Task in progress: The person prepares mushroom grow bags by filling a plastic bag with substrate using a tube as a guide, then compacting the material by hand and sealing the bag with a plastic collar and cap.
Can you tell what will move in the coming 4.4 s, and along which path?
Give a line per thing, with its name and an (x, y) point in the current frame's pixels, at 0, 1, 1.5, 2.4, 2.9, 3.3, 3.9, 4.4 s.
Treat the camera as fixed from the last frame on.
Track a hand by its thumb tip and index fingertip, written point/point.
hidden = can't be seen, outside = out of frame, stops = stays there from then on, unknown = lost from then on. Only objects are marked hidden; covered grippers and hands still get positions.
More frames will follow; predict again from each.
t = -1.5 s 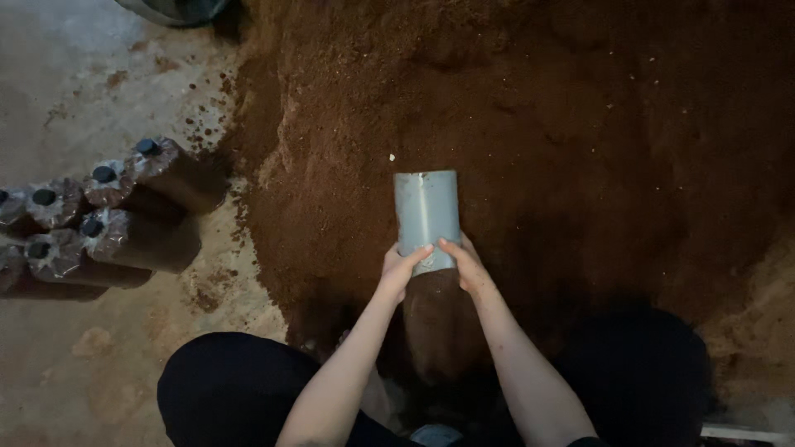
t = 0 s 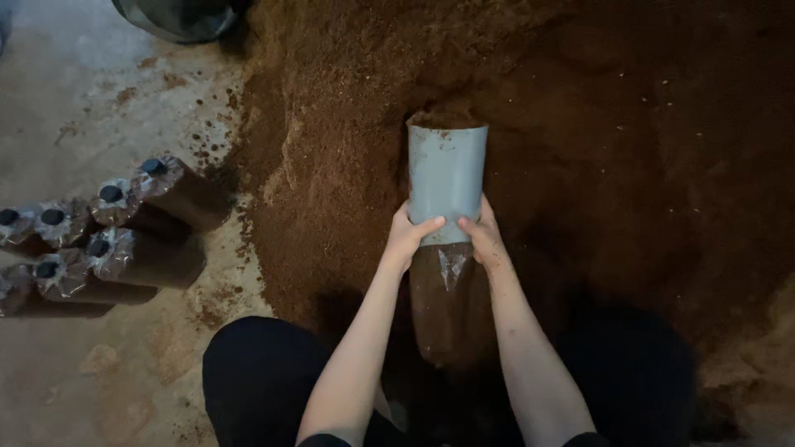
grey plastic tube: (446, 184) (449, 221) (455, 232) (458, 232) (454, 233) (455, 235) (441, 239) (441, 258)
clear plastic bag of substrate: (450, 304) (455, 358) (453, 355) (455, 354) (453, 352) (455, 353) (447, 353) (445, 363)
left hand: (453, 216)/(427, 194) (446, 269)/(435, 228) (459, 275)/(431, 239) (464, 291)/(434, 233) (464, 290)/(435, 237) (465, 290)/(438, 235) (447, 270)/(414, 233) (454, 285)/(417, 246)
right hand: (447, 215)/(469, 179) (438, 279)/(476, 221) (446, 264)/(474, 228) (447, 259)/(473, 224) (440, 262)/(472, 223) (446, 261)/(469, 223) (429, 277)/(463, 233) (435, 291)/(456, 250)

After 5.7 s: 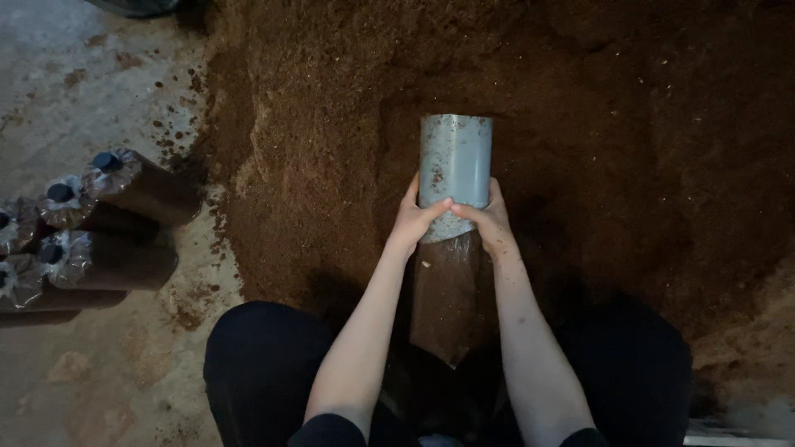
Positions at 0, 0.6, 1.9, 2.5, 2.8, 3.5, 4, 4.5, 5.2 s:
grey plastic tube: (455, 175) (460, 196) (472, 247) (469, 197) (476, 174) (468, 153) (482, 119) (499, 128) (527, 202)
clear plastic bag of substrate: (446, 298) (447, 318) (451, 371) (453, 319) (457, 298) (462, 281) (468, 263) (480, 275) (491, 350)
left hand: (459, 202)/(424, 172) (460, 233)/(424, 181) (465, 294)/(437, 236) (471, 242)/(446, 216) (479, 222)/(455, 195) (475, 205)/(450, 174) (487, 176)/(456, 142) (490, 194)/(463, 145) (496, 288)/(482, 194)
right hand: (440, 207)/(467, 183) (444, 239)/(480, 195) (452, 311)/(503, 239) (456, 232)/(494, 197) (463, 209)/(499, 173) (456, 194)/(495, 144) (470, 167)/(512, 113) (478, 184)/(534, 120) (488, 283)/(573, 198)

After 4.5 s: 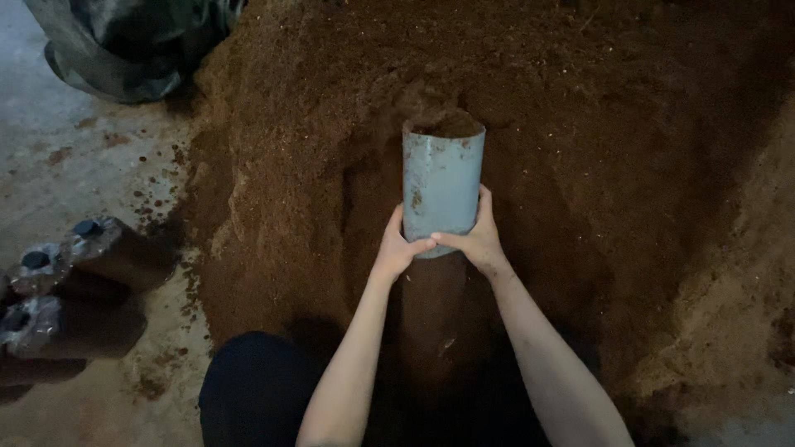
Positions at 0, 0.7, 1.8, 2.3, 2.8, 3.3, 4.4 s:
grey plastic tube: (442, 189) (467, 247) (490, 238) (492, 236) (506, 220) (539, 204) (520, 207)
clear plastic bag of substrate: (437, 317) (450, 386) (464, 369) (468, 366) (465, 361) (470, 342) (467, 350)
left hand: (441, 243)/(416, 204) (450, 326)/(431, 243) (483, 295)/(447, 235) (498, 307)/(450, 236) (495, 311)/(453, 238) (463, 264)/(453, 240) (459, 287)/(453, 289)
right hand: (427, 234)/(469, 181) (442, 322)/(502, 242) (469, 277)/(517, 221) (473, 278)/(516, 223) (489, 262)/(532, 204) (516, 223)/(553, 202) (505, 222)/(547, 203)

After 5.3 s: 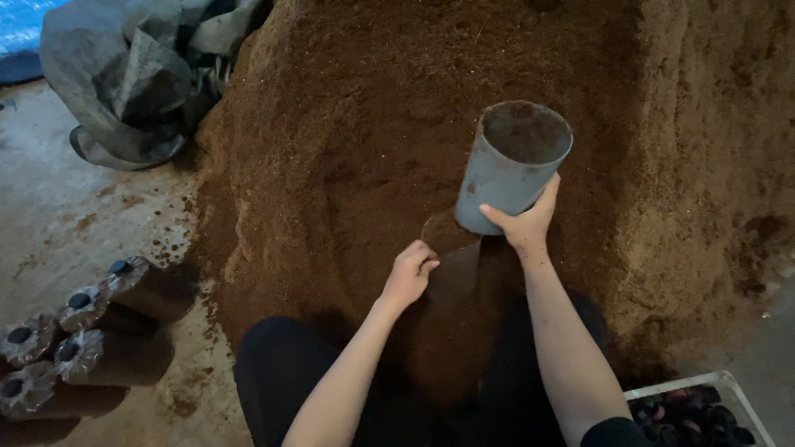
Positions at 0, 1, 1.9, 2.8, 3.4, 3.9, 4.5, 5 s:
grey plastic tube: (512, 168) (463, 197) (497, 185) (543, 202) (532, 172) (380, 151) (447, 145) (407, 177)
clear plastic bag of substrate: (450, 298) (453, 308) (455, 307) (451, 295) (448, 294) (463, 275) (441, 288) (385, 274)
left hand: (439, 262)/(435, 263) (449, 263)/(444, 268) (450, 263)/(444, 266) (436, 265)/(432, 268) (438, 266)/(433, 268) (434, 262)/(439, 248) (432, 273)/(424, 279) (359, 270)/(354, 275)
right hand: (478, 208)/(544, 156) (452, 248)/(504, 180) (466, 230)/(527, 181) (508, 211)/(573, 222) (491, 200)/(564, 191) (353, 182)/(419, 160) (423, 180)/(479, 140) (391, 214)/(438, 176)

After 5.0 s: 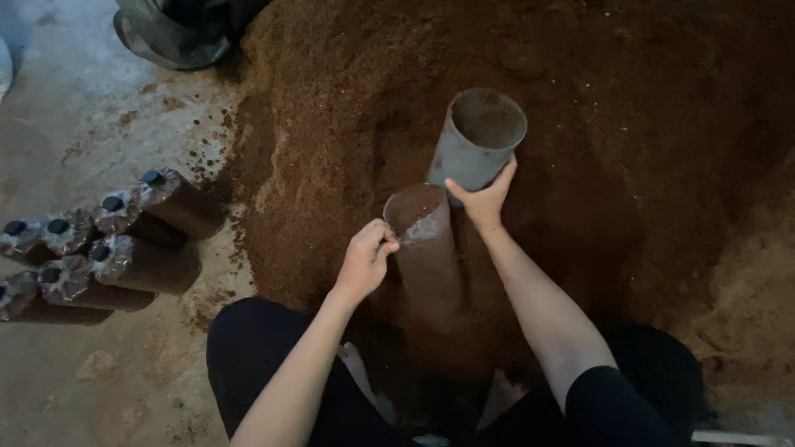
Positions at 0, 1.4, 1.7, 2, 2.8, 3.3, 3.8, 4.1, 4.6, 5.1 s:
grey plastic tube: (475, 143) (454, 177) stops
clear plastic bag of substrate: (426, 255) (446, 296) (457, 315) (471, 332) (481, 371) (471, 373) (515, 414) (512, 412) (519, 411) (494, 408)
left hand: (398, 243)/(391, 248) (448, 285)/(439, 285) (451, 311)/(441, 311) (452, 330)/(440, 328) (457, 349)/(446, 348) (454, 342)/(447, 340) (493, 379)/(485, 390) (492, 376)/(482, 379) (497, 372)/(491, 377) (477, 395)/(453, 397)
right hand: (444, 183)/(510, 148) (461, 219)/(474, 234) (497, 255)/(500, 275) (513, 298)/(522, 327) (530, 338)/(532, 355) (527, 352)/(523, 371) (571, 410)/(570, 432) (546, 404)/(557, 412) (566, 416)/outside (532, 400)/(532, 420)

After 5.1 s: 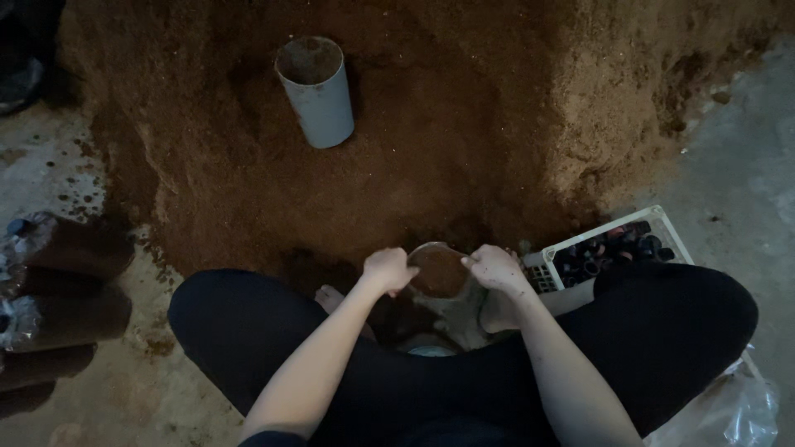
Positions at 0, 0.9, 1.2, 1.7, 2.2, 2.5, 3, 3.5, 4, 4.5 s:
clear plastic bag of substrate: (437, 278) (447, 266) (450, 268) (444, 261) (446, 264) (447, 267) (438, 266) (441, 263) (442, 258) (446, 264)
left hand: (418, 273)/(401, 285) (438, 260)/(423, 269) (423, 258)/(420, 269) (422, 259)/(418, 267) (421, 256)/(417, 265) (411, 259)/(409, 271) (426, 264)/(410, 271) (415, 248)/(408, 263) (415, 254)/(410, 267) (428, 268)/(420, 275)
right hand: (463, 258)/(471, 275) (478, 244)/(480, 254) (482, 249)/(490, 264) (471, 255)/(478, 269) (477, 251)/(483, 259) (484, 254)/(490, 269) (465, 264)/(473, 280) (465, 260)/(486, 276) (474, 255)/(484, 267) (470, 265)/(483, 283)

